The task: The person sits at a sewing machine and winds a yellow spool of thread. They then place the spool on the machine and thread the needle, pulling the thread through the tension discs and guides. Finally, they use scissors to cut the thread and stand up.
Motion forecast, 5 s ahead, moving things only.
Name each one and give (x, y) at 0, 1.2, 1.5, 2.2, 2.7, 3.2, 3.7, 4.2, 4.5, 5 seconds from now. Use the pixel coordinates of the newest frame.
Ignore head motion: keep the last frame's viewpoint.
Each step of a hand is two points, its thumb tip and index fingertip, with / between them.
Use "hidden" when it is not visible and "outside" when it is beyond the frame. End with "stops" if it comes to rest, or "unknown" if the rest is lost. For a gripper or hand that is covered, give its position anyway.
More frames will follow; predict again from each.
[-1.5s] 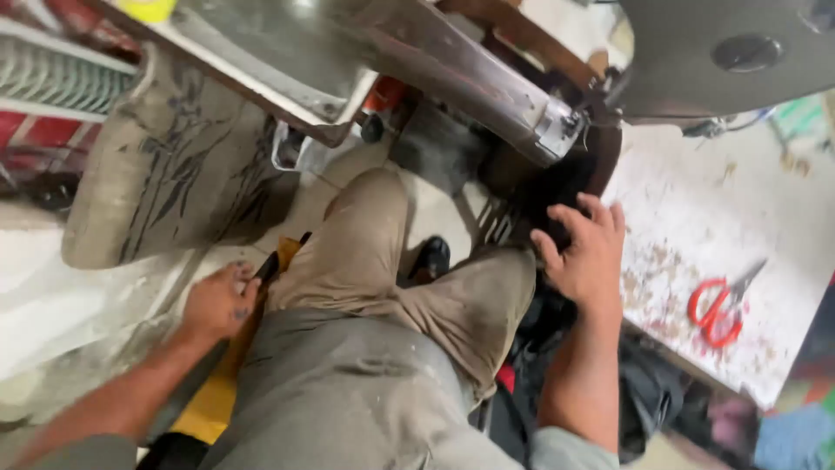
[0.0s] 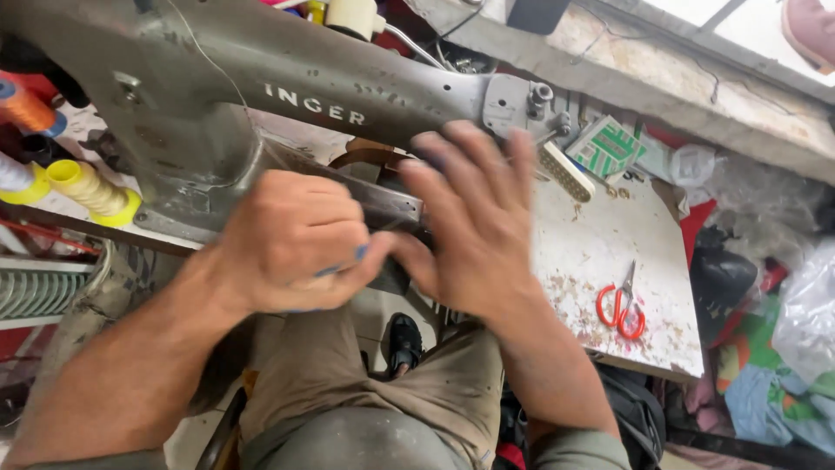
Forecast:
yellow thread spool: (91, 192) (91, 192) (91, 192) (257, 408) outside outside outside outside outside outside
left hand: (394, 234)/(333, 260) outside (115, 223)/(52, 207) (246, 423)/(256, 383) outside outside outside outside outside outside/(334, 463)
right hand: (383, 242)/(406, 170) (437, 345)/(451, 319) (438, 386)/(451, 360) (343, 399)/(337, 382) (356, 450)/(342, 434) outside outside outside outside outside/(378, 431)

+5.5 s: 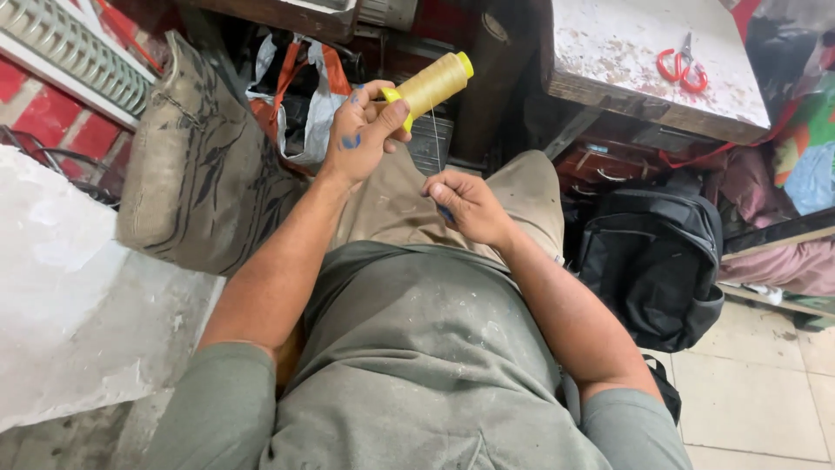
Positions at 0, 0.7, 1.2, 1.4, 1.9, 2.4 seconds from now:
yellow thread spool: (429, 86) (412, 178) (420, 160) (416, 222) (422, 151) (417, 213)
left hand: (405, 101)/(392, 89) (379, 155)/(403, 146) (409, 173)/(400, 151) (384, 202)/(410, 183) (392, 155)/(395, 133) (388, 209)/(402, 182)
right hand: (436, 184)/(424, 190) (446, 200)/(435, 208) (438, 202)/(437, 211) (444, 186)/(435, 198) (431, 214)/(422, 219) (445, 193)/(428, 198)

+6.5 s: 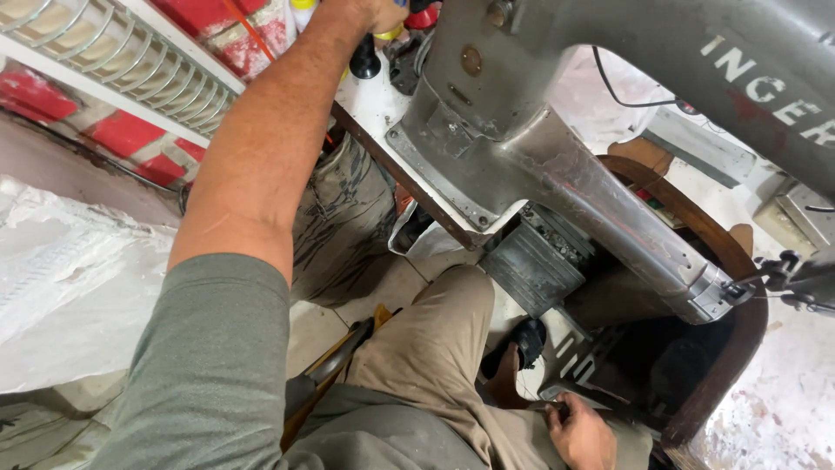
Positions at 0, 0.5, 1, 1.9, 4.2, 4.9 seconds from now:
black thread spool: (364, 57) (364, 57) (364, 57) (438, 278) (372, 113) (372, 113)
right hand: (549, 409)/(557, 406) (548, 406)/(553, 399) (545, 409)/(551, 403) (526, 342)/(508, 348) outside outside

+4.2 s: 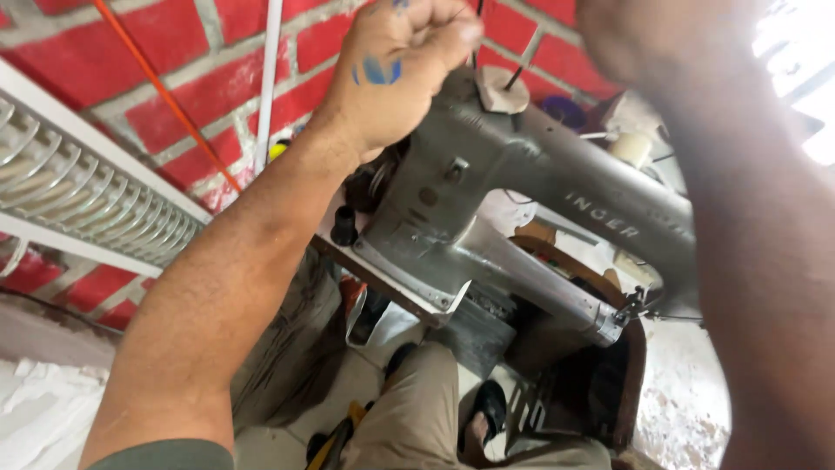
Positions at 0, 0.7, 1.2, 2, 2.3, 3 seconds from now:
left hand: (469, 33)/(466, 49) (432, 95)/(451, 107) (471, 116)/(464, 127) (757, 331)/(785, 299) (828, 302)/(780, 299) (821, 274)/(783, 266)
right hand: outside/(606, 22) (579, 98)/(575, 136) (541, 256)/(574, 284) outside outside outside

